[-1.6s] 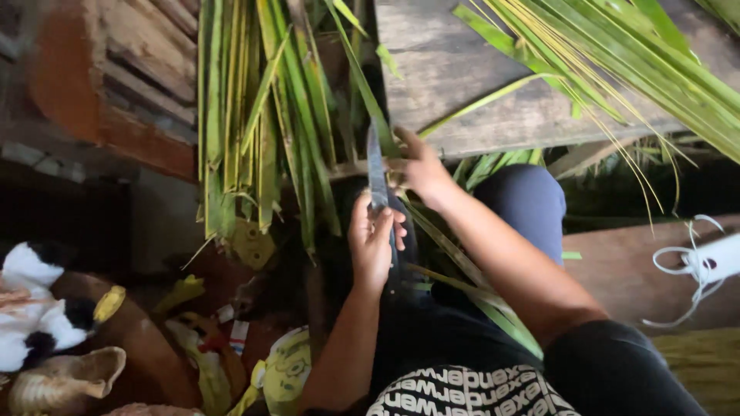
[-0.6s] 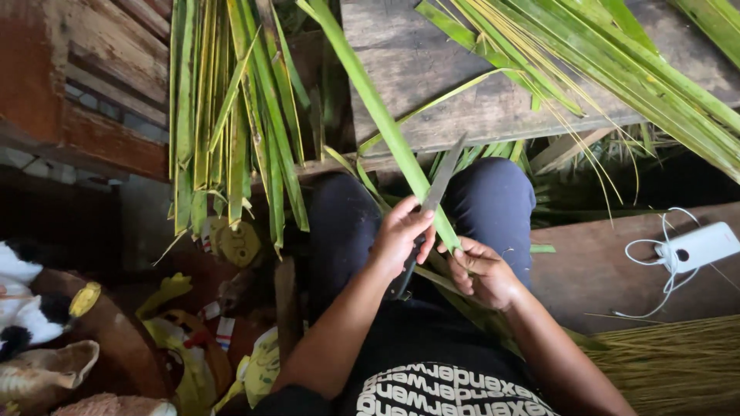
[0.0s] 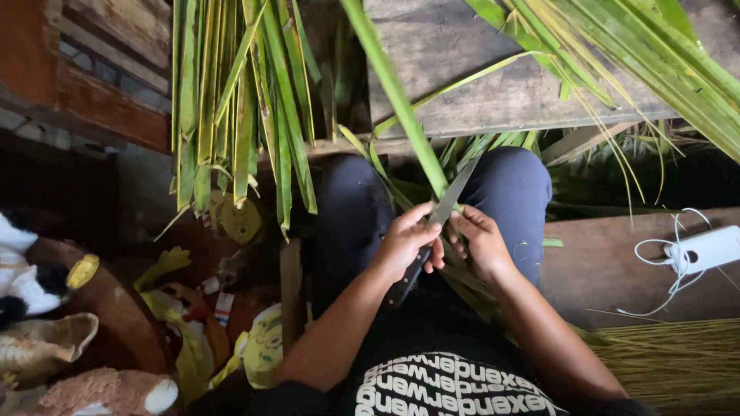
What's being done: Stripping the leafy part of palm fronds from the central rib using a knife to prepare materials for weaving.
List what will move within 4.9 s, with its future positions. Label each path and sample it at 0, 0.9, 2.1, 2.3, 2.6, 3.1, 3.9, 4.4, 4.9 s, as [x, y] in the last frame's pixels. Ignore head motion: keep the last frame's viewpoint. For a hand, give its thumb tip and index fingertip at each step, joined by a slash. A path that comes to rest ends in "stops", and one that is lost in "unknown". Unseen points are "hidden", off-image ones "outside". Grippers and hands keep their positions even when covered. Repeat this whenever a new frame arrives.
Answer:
black-handled knife: [435, 225] [433, 234] [441, 235] [425, 212] [423, 207] [423, 214] [411, 205] [425, 212] [444, 222]
green palm leaflet: [399, 104] [402, 144] [414, 155] [403, 148] [403, 149] [390, 146] [382, 153] [391, 157] [404, 161]
left hand: [438, 227]/[433, 206] [434, 236]/[432, 208] [435, 244]/[439, 213] [423, 224]/[424, 194] [422, 224]/[416, 192] [426, 225]/[418, 192] [414, 217]/[405, 185] [428, 224]/[419, 193] [443, 234]/[436, 204]
right hand: [456, 214]/[446, 213] [446, 224]/[442, 222] [462, 225]/[453, 234] [461, 230]/[454, 245] [451, 233]/[445, 229] [461, 230]/[451, 224] [462, 234]/[451, 227] [460, 226]/[451, 217] [459, 218]/[453, 213]

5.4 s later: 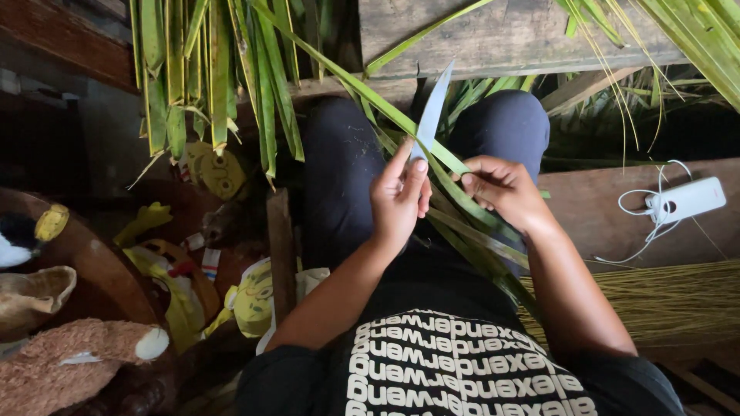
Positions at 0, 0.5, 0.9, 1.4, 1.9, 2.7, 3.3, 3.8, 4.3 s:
black-handled knife: [419, 154] [431, 158] [432, 156] [409, 138] [414, 146] [389, 134] [390, 134] [412, 143] [417, 150]
green palm leaflet: [393, 113] [401, 111] [402, 113] [405, 118] [404, 118] [400, 128] [404, 132] [405, 125] [413, 123]
left hand: [421, 166]/[411, 136] [433, 174]/[421, 141] [432, 174]/[423, 142] [412, 150]/[399, 121] [417, 157]/[405, 127] [392, 142]/[375, 114] [391, 147]/[382, 115] [414, 155]/[404, 116] [417, 165]/[413, 126]
right hand: [466, 180]/[459, 175] [461, 178]/[453, 173] [462, 176]/[453, 170] [472, 184]/[463, 178] [462, 173]/[454, 171] [466, 173]/[456, 172] [437, 157]/[427, 154] [425, 140]/[420, 142] [429, 144]/[423, 147]

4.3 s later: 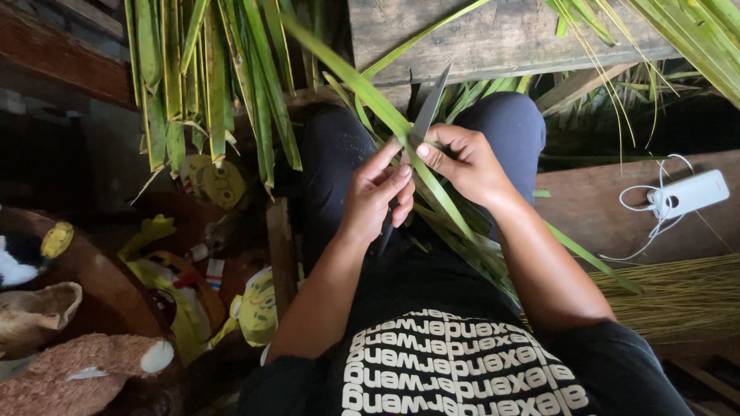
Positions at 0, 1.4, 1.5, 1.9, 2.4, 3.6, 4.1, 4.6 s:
black-handled knife: [408, 156] [399, 160] [393, 163] [367, 160] [369, 163] [352, 127] [364, 137] [430, 186]
green palm leaflet: [402, 129] [447, 121] [449, 114] [448, 112] [441, 108] [421, 154] [422, 151] [438, 149]
left hand: [408, 171]/[404, 132] [400, 169]/[402, 144] [396, 170]/[397, 147] [368, 174]/[361, 147] [362, 181]/[364, 149] [351, 131]/[344, 110] [368, 142]/[364, 123] [433, 189]/[430, 143]
right hand: [419, 150]/[414, 153] [450, 129]/[443, 124] [454, 125]/[445, 121] [449, 118]/[440, 120] [445, 116]/[435, 118] [463, 172]/[461, 177] [458, 174]/[455, 181] [445, 159]/[446, 161]

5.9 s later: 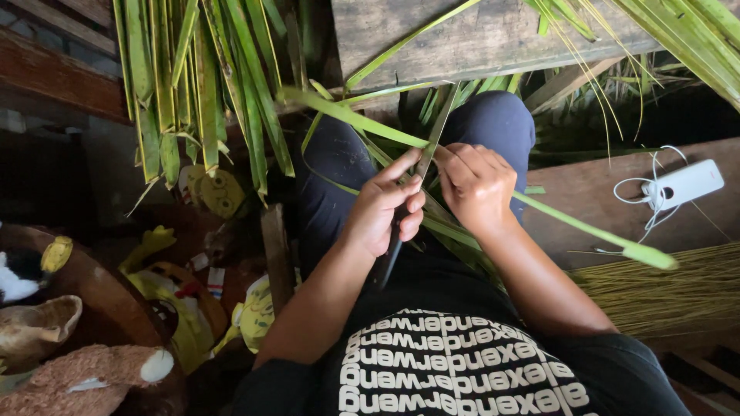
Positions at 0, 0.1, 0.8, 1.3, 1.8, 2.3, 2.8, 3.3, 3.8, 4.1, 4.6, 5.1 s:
black-handled knife: [415, 183] [414, 183] [388, 162] [410, 166] [388, 155] [371, 142] [385, 146] [356, 127] [337, 124] [386, 164] [396, 167] [400, 194]
green palm leaflet: [434, 148] [433, 148] [438, 159] [434, 159] [430, 162] [423, 156] [413, 149] [426, 154] [443, 145] [441, 141] [406, 166] [450, 91]
left hand: [418, 180]/[418, 148] [417, 181]/[417, 149] [393, 161]/[383, 134] [414, 170]/[407, 134] [392, 158]/[379, 127] [373, 146]/[357, 114] [389, 150]/[374, 117] [357, 131]/[339, 100] [340, 125]/[320, 97] [391, 160]/[367, 120] [399, 174]/[370, 124] [404, 200]/[378, 146]
right hand: [437, 151]/[439, 161] [437, 153]/[439, 160] [449, 165]/[449, 166] [437, 163]/[436, 164] [434, 162]/[433, 158] [435, 167]/[425, 156] [416, 155]/[405, 148] [442, 165]/[434, 160] [464, 155]/[456, 151] [450, 153]/[445, 152] [416, 171]/[412, 170] [456, 99]/[453, 103]

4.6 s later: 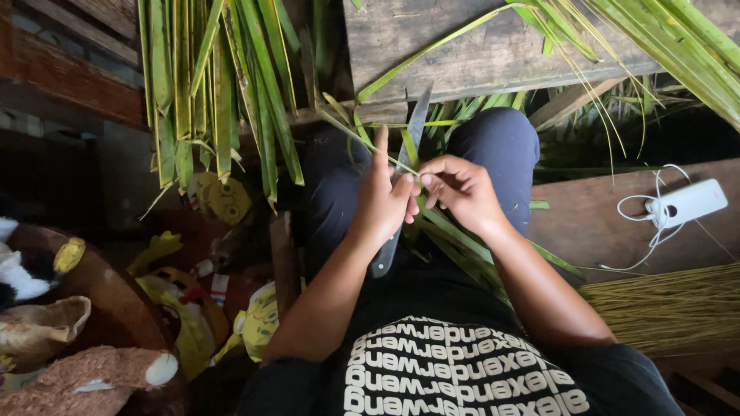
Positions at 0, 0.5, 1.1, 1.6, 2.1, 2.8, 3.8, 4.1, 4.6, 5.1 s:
black-handled knife: [404, 173] [407, 199] [414, 176] [415, 171] [360, 139] [419, 186] [429, 192] [424, 187] [421, 190] [417, 177]
green palm leaflet: [414, 172] [457, 102] [406, 147] [404, 140] [383, 138] [375, 125] [397, 129] [403, 131] [402, 140] [403, 129]
left hand: [406, 180]/[379, 131] [412, 205]/[387, 153] [422, 175]/[417, 136] [418, 174]/[413, 139] [362, 145]/[353, 114] [423, 183]/[424, 165] [434, 194]/[431, 147] [424, 185]/[424, 145] [424, 186]/[430, 144] [425, 178]/[418, 143]
right hand: [424, 178]/[419, 177] [464, 109]/[460, 113] [432, 168]/[427, 163] [438, 174]/[432, 171] [445, 182]/[441, 187] [449, 178]/[441, 182] [451, 166]/[448, 174] [454, 159]/[447, 163] [454, 155]/[450, 161] [448, 163]/[445, 163]

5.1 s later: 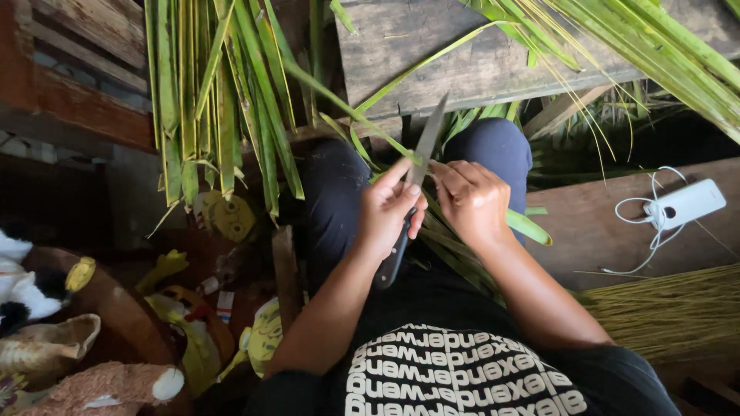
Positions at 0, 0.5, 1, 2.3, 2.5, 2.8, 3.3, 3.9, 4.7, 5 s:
black-handled knife: [410, 188] [404, 175] [385, 161] [348, 153] [358, 156] [398, 184] [398, 162] [414, 190] [436, 212] [433, 213]
green palm leaflet: [393, 143] [385, 134] [375, 140] [391, 168] [409, 129] [395, 112] [377, 136] [377, 141] [382, 144] [382, 151]
left hand: [418, 189]/[410, 156] [410, 176]/[401, 142] [390, 161]/[383, 133] [348, 152]/[345, 131] [363, 155]/[343, 126] [398, 167]/[385, 144] [399, 165]/[397, 144] [420, 188]/[421, 167] [438, 215]/[434, 174] [438, 214]/[432, 174]
right hand: [438, 173]/[435, 173] [432, 175]/[436, 176] [435, 192]/[432, 194] [442, 197]/[427, 189] [446, 175]/[438, 166] [432, 154]/[422, 148] [432, 191]/[422, 175] [438, 187]/[423, 184] [457, 192]/[444, 190] [458, 192]/[450, 193]

